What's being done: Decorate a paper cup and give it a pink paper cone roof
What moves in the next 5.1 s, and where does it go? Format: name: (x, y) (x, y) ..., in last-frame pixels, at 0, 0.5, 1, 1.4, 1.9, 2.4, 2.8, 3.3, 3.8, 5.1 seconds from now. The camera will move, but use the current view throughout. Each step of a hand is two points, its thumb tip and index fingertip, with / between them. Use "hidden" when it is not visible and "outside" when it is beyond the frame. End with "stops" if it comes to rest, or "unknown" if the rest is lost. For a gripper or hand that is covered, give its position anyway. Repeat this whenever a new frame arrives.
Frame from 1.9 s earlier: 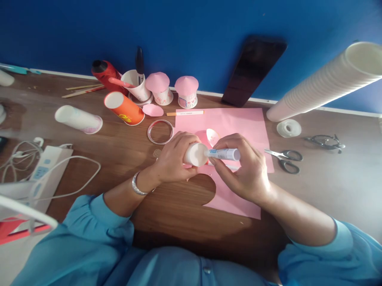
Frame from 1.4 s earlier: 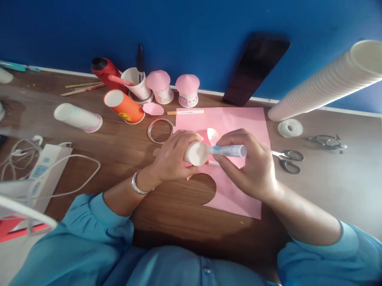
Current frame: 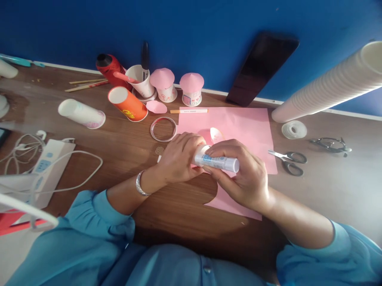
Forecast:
white and blue glue pen: (218, 163) (226, 145) (221, 155) (219, 157) (220, 165) (243, 150) (225, 162) (233, 144) (234, 143) (225, 169)
left hand: (204, 162)/(205, 147) (199, 163)/(205, 145) (200, 163)/(205, 146) (200, 163)/(204, 147) (199, 164)/(202, 146) (198, 161)/(204, 144) (203, 164)/(206, 148) (204, 162)/(208, 146) (204, 160)/(202, 142) (199, 158)/(198, 141)
right hand: (209, 164)/(212, 158) (214, 150)/(219, 142) (210, 160)/(213, 152) (208, 164)/(210, 155) (211, 169)/(211, 164) (230, 153)/(230, 146) (219, 160)/(215, 157) (219, 150)/(226, 143) (218, 149)/(225, 144) (217, 166)/(212, 164)

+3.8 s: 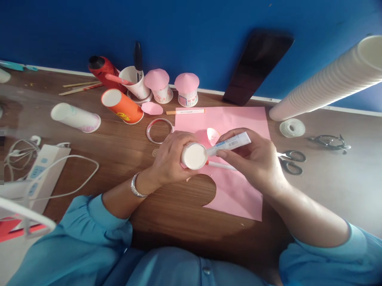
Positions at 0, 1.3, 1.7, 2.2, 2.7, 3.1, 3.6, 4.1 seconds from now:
small decorated white paper cup: (194, 156) (193, 148) (198, 153) (201, 156) (200, 162) (202, 166) (199, 164) (189, 136)
white and blue glue pen: (230, 144) (221, 171) (217, 178) (219, 175) (235, 143) (231, 149) (232, 143) (238, 147)
left hand: (201, 162)/(198, 144) (196, 160)/(194, 142) (203, 166)/(197, 144) (200, 157)/(197, 146) (203, 161)/(200, 147) (203, 163)/(205, 151) (204, 166)/(203, 149) (196, 146)/(186, 125)
right hand: (213, 151)/(221, 145) (214, 168)/(208, 167) (211, 174)/(205, 172) (213, 169)/(209, 166) (220, 147)/(227, 143) (216, 157)/(221, 149) (218, 152)/(224, 146) (229, 155)/(234, 143)

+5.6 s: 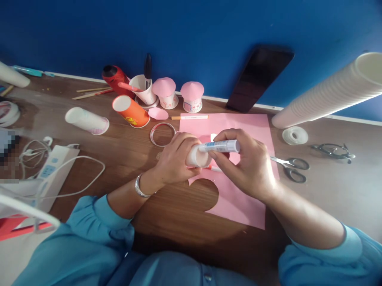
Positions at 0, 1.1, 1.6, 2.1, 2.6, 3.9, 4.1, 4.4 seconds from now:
white and blue glue pen: (220, 146) (231, 150) (229, 159) (216, 152) (224, 165) (234, 150) (230, 156) (231, 159)
left hand: (196, 161)/(201, 146) (197, 161)/(200, 144) (197, 160)/(200, 145) (199, 162)/(202, 148) (197, 161)/(202, 148) (202, 161)/(202, 146) (203, 160)/(200, 147) (210, 163)/(200, 145)
right hand: (214, 151)/(216, 146) (224, 154)/(227, 150) (218, 162)/(223, 158) (209, 158)/(210, 151) (218, 167)/(219, 164) (226, 154)/(232, 148) (221, 160)/(228, 155) (221, 163)/(229, 158)

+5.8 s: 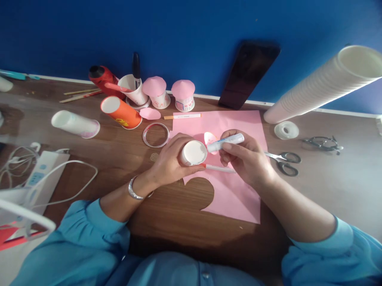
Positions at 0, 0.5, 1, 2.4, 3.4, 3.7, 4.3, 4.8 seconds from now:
small decorated white paper cup: (193, 153) (193, 153) (197, 160) (190, 152) (192, 152) (192, 152) (187, 148) (186, 147)
white and blue glue pen: (226, 142) (227, 150) (226, 146) (223, 145) (232, 142) (228, 143) (220, 154) (212, 159)
left hand: (206, 167)/(198, 146) (205, 165)/(198, 145) (207, 172)/(201, 148) (202, 162)/(198, 144) (162, 166)/(162, 154) (170, 165)/(170, 141) (196, 160)/(190, 140) (199, 156)/(185, 140)
right hand: (221, 143)/(223, 143) (218, 154)/(226, 150) (218, 150)/(224, 146) (221, 147)/(223, 142) (229, 143)/(230, 140) (226, 145)/(227, 143) (213, 158)/(219, 152) (204, 164)/(211, 157)

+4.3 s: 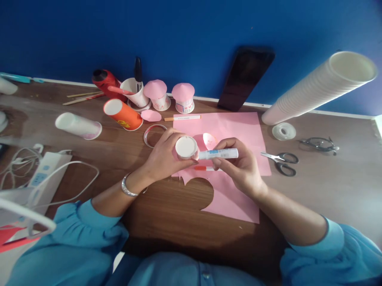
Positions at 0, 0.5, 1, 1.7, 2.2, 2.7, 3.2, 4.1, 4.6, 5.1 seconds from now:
small decorated white paper cup: (187, 149) (186, 148) (184, 149) (183, 150) (183, 150) (183, 150) (183, 150) (183, 165) (181, 163) (183, 144)
white and blue glue pen: (218, 154) (212, 159) (320, 144) (316, 165) (286, 146) (249, 148) (246, 158) (271, 135) (266, 132) (261, 130)
small clear glue cap: hidden hidden hidden (155, 166) (163, 151) (211, 155) (212, 158) (248, 135) (243, 134) (239, 133)
left hand: (196, 160)/(189, 142) (199, 157)/(185, 141) (193, 162)/(181, 132) (160, 170)/(160, 159) (169, 157)/(166, 146) (212, 161)/(207, 153) (212, 164)/(210, 156) (184, 167)/(171, 120) (189, 175)/(187, 150) (194, 152)/(186, 135)
right hand: (211, 158)/(218, 152) (203, 164)/(210, 158) (311, 151)/(294, 143) (318, 168)/(299, 161) (281, 150)/(268, 144) (235, 154)/(234, 148) (224, 165)/(230, 157) (259, 140)/(256, 138) unknown

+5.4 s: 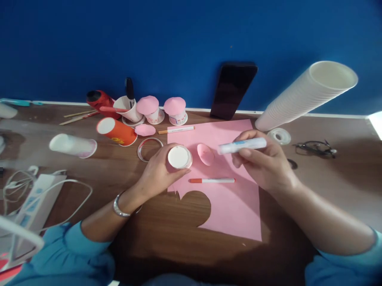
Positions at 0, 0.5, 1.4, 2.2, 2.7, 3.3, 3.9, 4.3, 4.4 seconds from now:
small decorated white paper cup: (180, 157) (184, 161) (183, 161) (184, 161) (188, 162) (181, 166) hidden hidden hidden
white and blue glue pen: (244, 145) (223, 140) (213, 139) (215, 131) stops
small clear glue cap: (223, 149) (216, 137) (202, 138) (203, 128) stops
pink paper cone roof: (206, 154) (206, 154) (206, 154) (205, 154) (214, 146) (192, 162) (187, 163) stops
left hand: (190, 169)/(183, 149) (194, 172)/(186, 152) (192, 171)/(186, 153) (191, 170)/(186, 152) (193, 173)/(188, 147) (193, 179)/(180, 141) (193, 180)/(185, 148) (192, 179)/(184, 146) (191, 178)/(184, 146)
right hand: (240, 150)/(241, 144) (221, 146)/(224, 138) (215, 142)/(211, 138) (207, 164)/(211, 160) (221, 150)/(222, 146) (205, 159)/(205, 150) (198, 163)/(200, 157) (198, 167)/(200, 160) (198, 167)/(200, 161)

